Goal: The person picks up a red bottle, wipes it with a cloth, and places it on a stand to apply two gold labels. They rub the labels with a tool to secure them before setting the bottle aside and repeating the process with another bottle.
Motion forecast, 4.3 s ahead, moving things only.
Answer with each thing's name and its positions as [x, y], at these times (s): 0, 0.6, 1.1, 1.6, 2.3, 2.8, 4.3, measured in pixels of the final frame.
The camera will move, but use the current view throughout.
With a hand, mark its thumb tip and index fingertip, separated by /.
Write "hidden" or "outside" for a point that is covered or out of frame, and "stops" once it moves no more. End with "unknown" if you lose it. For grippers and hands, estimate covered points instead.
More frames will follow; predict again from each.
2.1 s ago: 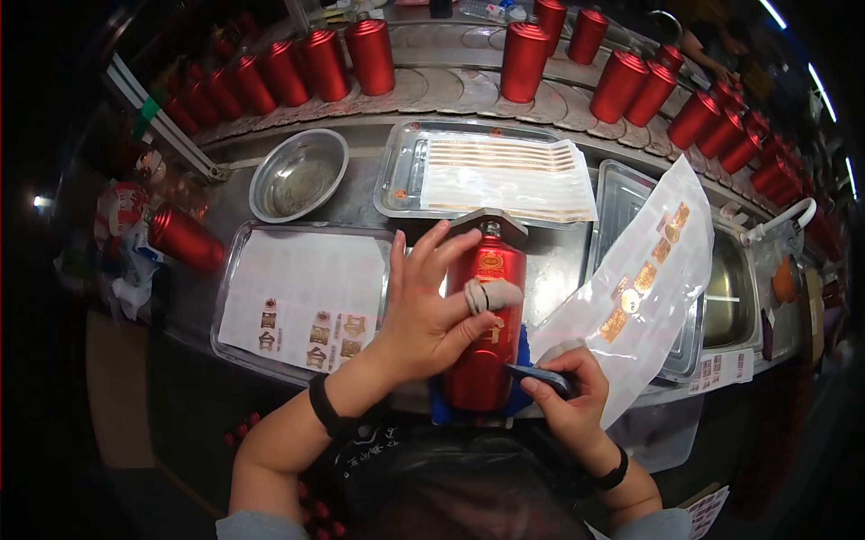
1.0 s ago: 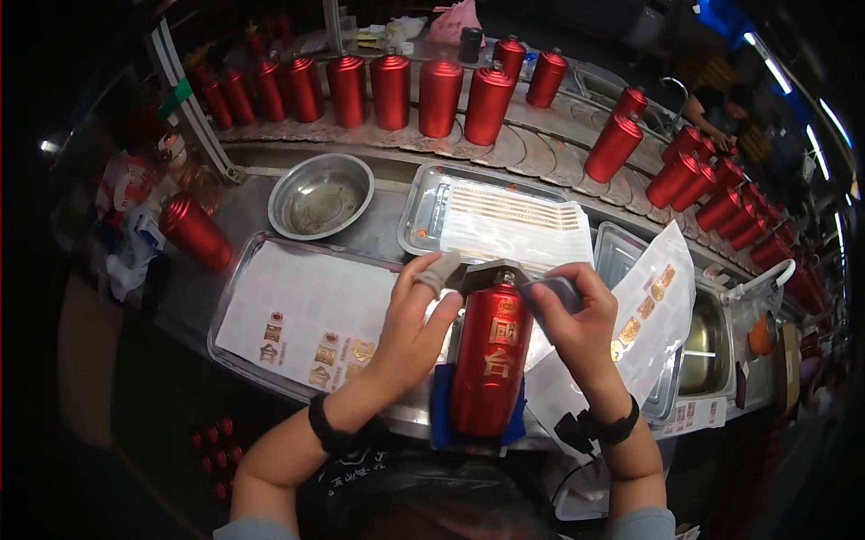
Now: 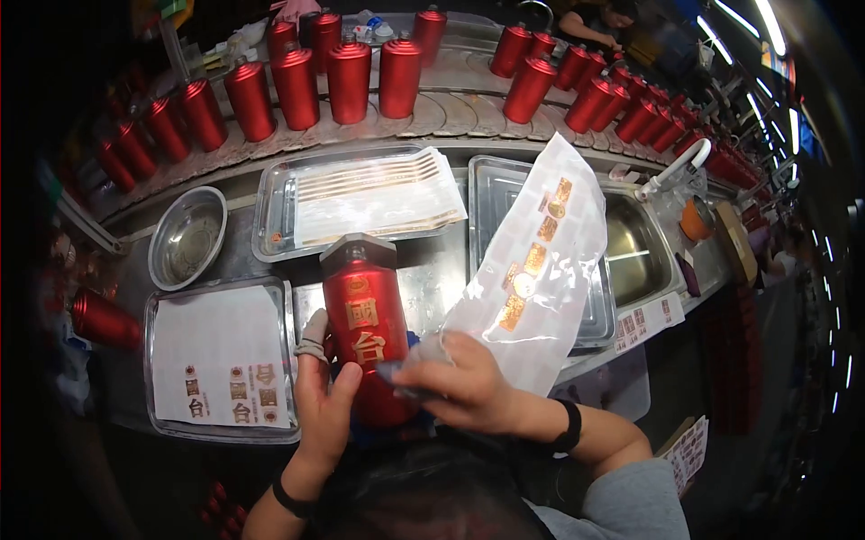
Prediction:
dark blue scraper: [400, 377] hidden hidden [546, 319] [543, 315] [543, 317] [478, 463]
gold label strip with round medallion: [522, 285] [521, 284] [518, 286] [517, 286] [518, 287] [516, 290] [385, 441]
left hand: [353, 365]/[325, 313] [362, 368]/[325, 316] [360, 369]/[323, 315] [360, 370]/[325, 319] [358, 370]/[326, 323] [358, 377]/[326, 331] [323, 445]/[310, 413]
right hand: [413, 389]/[399, 372] [534, 264]/[537, 248] [528, 273]/[529, 256] [529, 284]/[539, 284] [526, 279]/[529, 275] [522, 282]/[524, 285] [427, 442]/[426, 438]

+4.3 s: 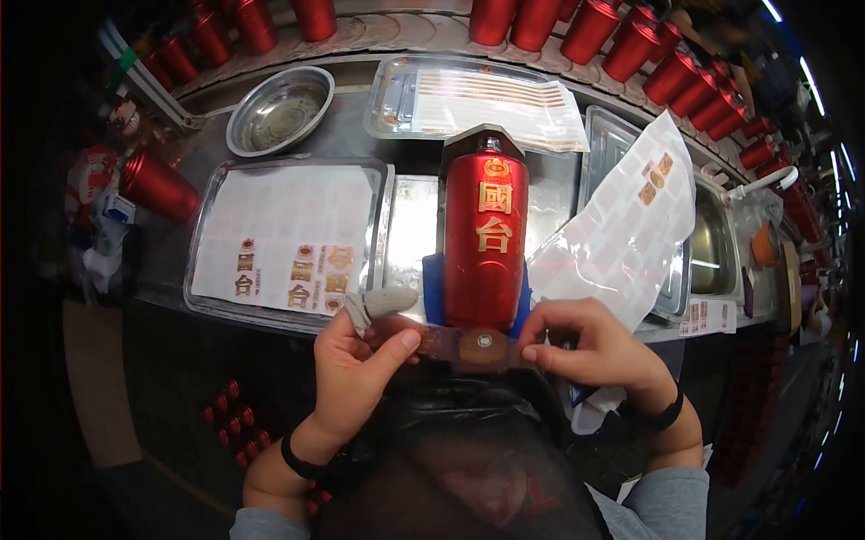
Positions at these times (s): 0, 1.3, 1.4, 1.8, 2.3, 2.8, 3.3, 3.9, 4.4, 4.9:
dark blue scraper: [578, 389] [578, 332] [578, 332] [566, 325] hidden hidden hidden hidden hidden hidden
gold label strip with round medallion: [481, 347] [489, 287] stops
left hand: [411, 338]/[405, 298] [415, 278]/[404, 242] [416, 278]/[408, 242] [397, 262]/[378, 230] [462, 315]/[410, 237] [456, 310]/[408, 228] [473, 309]/[426, 222] [485, 280]/[445, 214] [476, 276]/[442, 216] [473, 277]/[444, 221]
right hand: [531, 355]/[529, 351] [535, 288]/[538, 284] [536, 286]/[537, 283] [544, 269]/[551, 250] [503, 315]/[528, 278] [506, 315]/[526, 275] [508, 305]/[530, 267] [496, 275]/[530, 247] [500, 286]/[530, 249] [518, 273]/[530, 245]

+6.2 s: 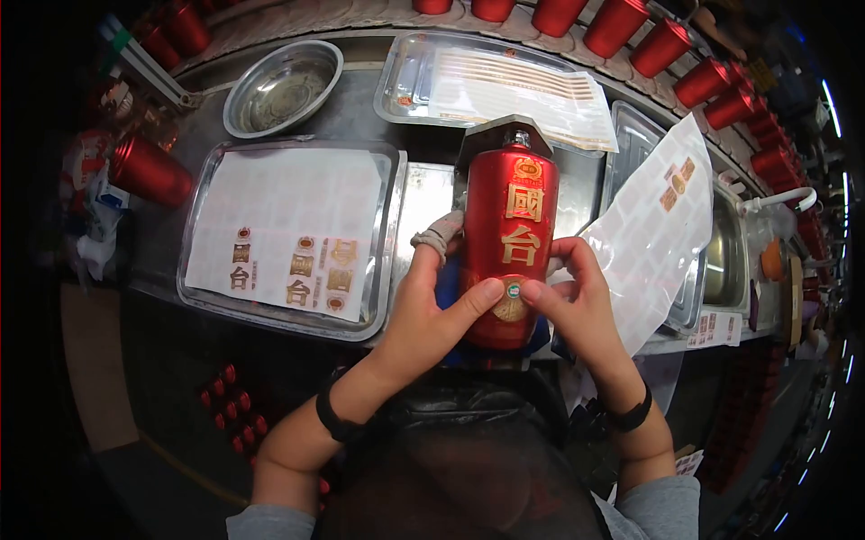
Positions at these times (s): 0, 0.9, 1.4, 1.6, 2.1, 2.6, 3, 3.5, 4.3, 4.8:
left hand: [500, 285]/[462, 217] [497, 309]/[457, 232] [497, 305]/[456, 230] [498, 301]/[457, 226] [476, 313]/[440, 240] [504, 323]/[463, 235] [501, 323]/[465, 237] [460, 313]/[431, 246] [479, 320]/[440, 247] [486, 314]/[445, 240]
right hand: [523, 284]/[544, 253] [515, 319]/[551, 262] [522, 307]/[550, 261] [524, 295]/[552, 260] [558, 302]/[566, 289] [524, 325]/[541, 314] [514, 326]/[542, 313] [544, 320]/[544, 314] [528, 325]/[541, 312] [528, 323]/[541, 313]

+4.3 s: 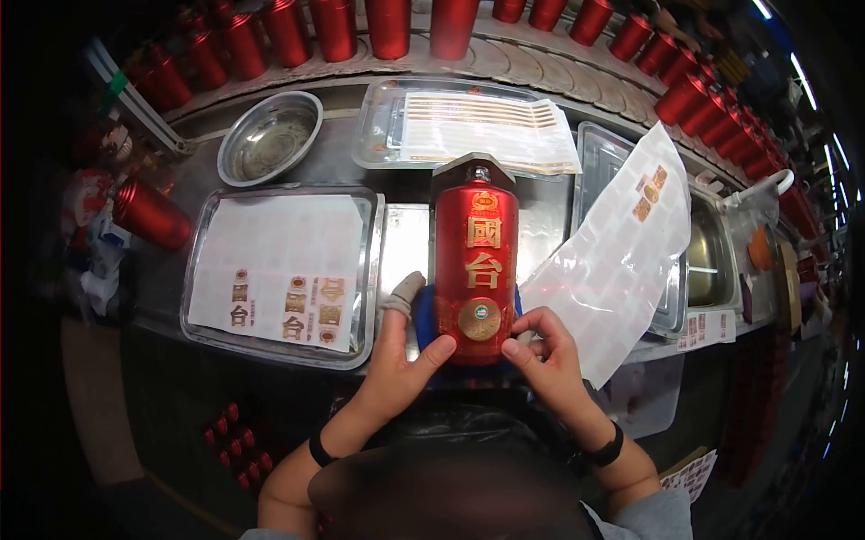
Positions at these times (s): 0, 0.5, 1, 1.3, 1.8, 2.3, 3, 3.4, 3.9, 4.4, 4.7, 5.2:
dark blue scraper: hidden hidden hidden hidden [566, 316] [524, 297] [526, 352] [542, 362] [552, 364] [542, 368] [492, 380] [525, 363]
left hand: [452, 340]/[416, 278] [458, 335]/[419, 272] [457, 315]/[422, 260] [465, 313]/[433, 257] [462, 318]/[423, 260] [467, 342]/[417, 273] [453, 388]/[452, 338] [448, 395]/[454, 358] [493, 385]/[502, 359] [441, 395]/[441, 358] [434, 393]/[433, 357] [468, 370]/[427, 282]
right hand: [501, 343]/[515, 331] [502, 341]/[515, 332] [517, 321]/[532, 317] [501, 313]/[518, 309] [575, 280]/[567, 280] [510, 302]/[525, 280] [518, 362]/[518, 346] [531, 361]/[556, 343] [544, 362]/[566, 344] [533, 365]/[553, 354] [499, 405]/[485, 390] [520, 352]/[526, 311]

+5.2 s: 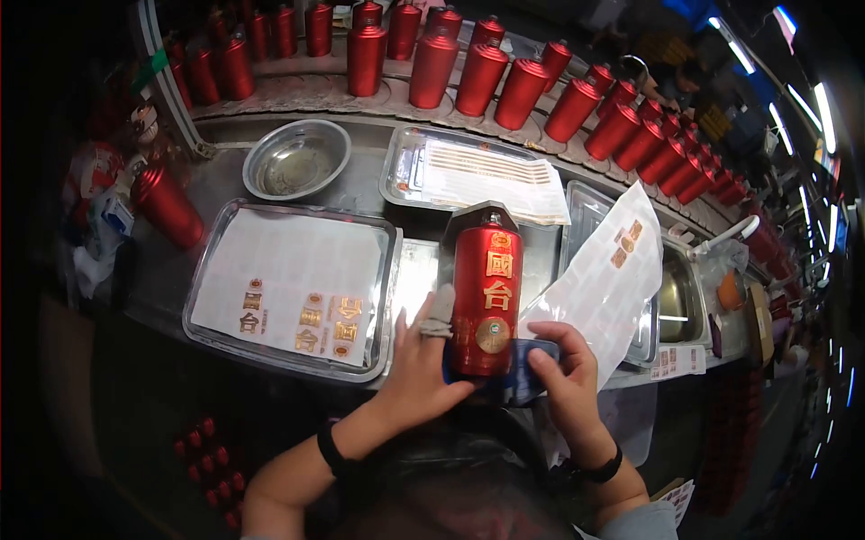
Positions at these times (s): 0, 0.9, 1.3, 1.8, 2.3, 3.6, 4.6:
dark blue scraper: [531, 369] [536, 385] [530, 383] [529, 382] [525, 381] [517, 381] [517, 381]
left hand: [478, 380]/[451, 301] [497, 337]/[452, 282] [491, 335]/[450, 279] [461, 349]/[432, 289] [475, 368]/[468, 299] [437, 312]/[428, 276] [469, 331]/[451, 280]
right hand: [528, 358]/[531, 327] [518, 335]/[521, 338] [512, 335]/[519, 338] stops

